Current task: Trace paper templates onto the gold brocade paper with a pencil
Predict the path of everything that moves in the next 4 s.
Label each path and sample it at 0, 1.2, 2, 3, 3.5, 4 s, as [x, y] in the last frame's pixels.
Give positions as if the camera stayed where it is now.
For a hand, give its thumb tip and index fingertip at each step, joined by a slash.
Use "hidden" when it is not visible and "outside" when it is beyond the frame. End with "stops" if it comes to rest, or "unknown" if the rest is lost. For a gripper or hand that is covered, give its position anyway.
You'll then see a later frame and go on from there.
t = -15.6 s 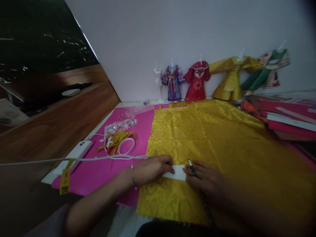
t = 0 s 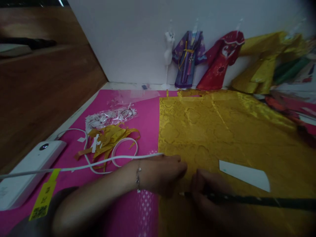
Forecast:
dark green pencil: [242, 200] [240, 202] [240, 203] [207, 162] [202, 159] [211, 161]
left hand: [173, 191]/[177, 181] [175, 184]/[179, 181] [175, 183]/[178, 181] [177, 181]/[173, 170] [169, 178]/[173, 173] [181, 171]/[176, 165]
right hand: [189, 185]/[200, 200] [187, 186]/[196, 196] [188, 185]/[197, 197] [184, 169]/[189, 167] [188, 172]/[192, 168] [192, 170]/[199, 170]

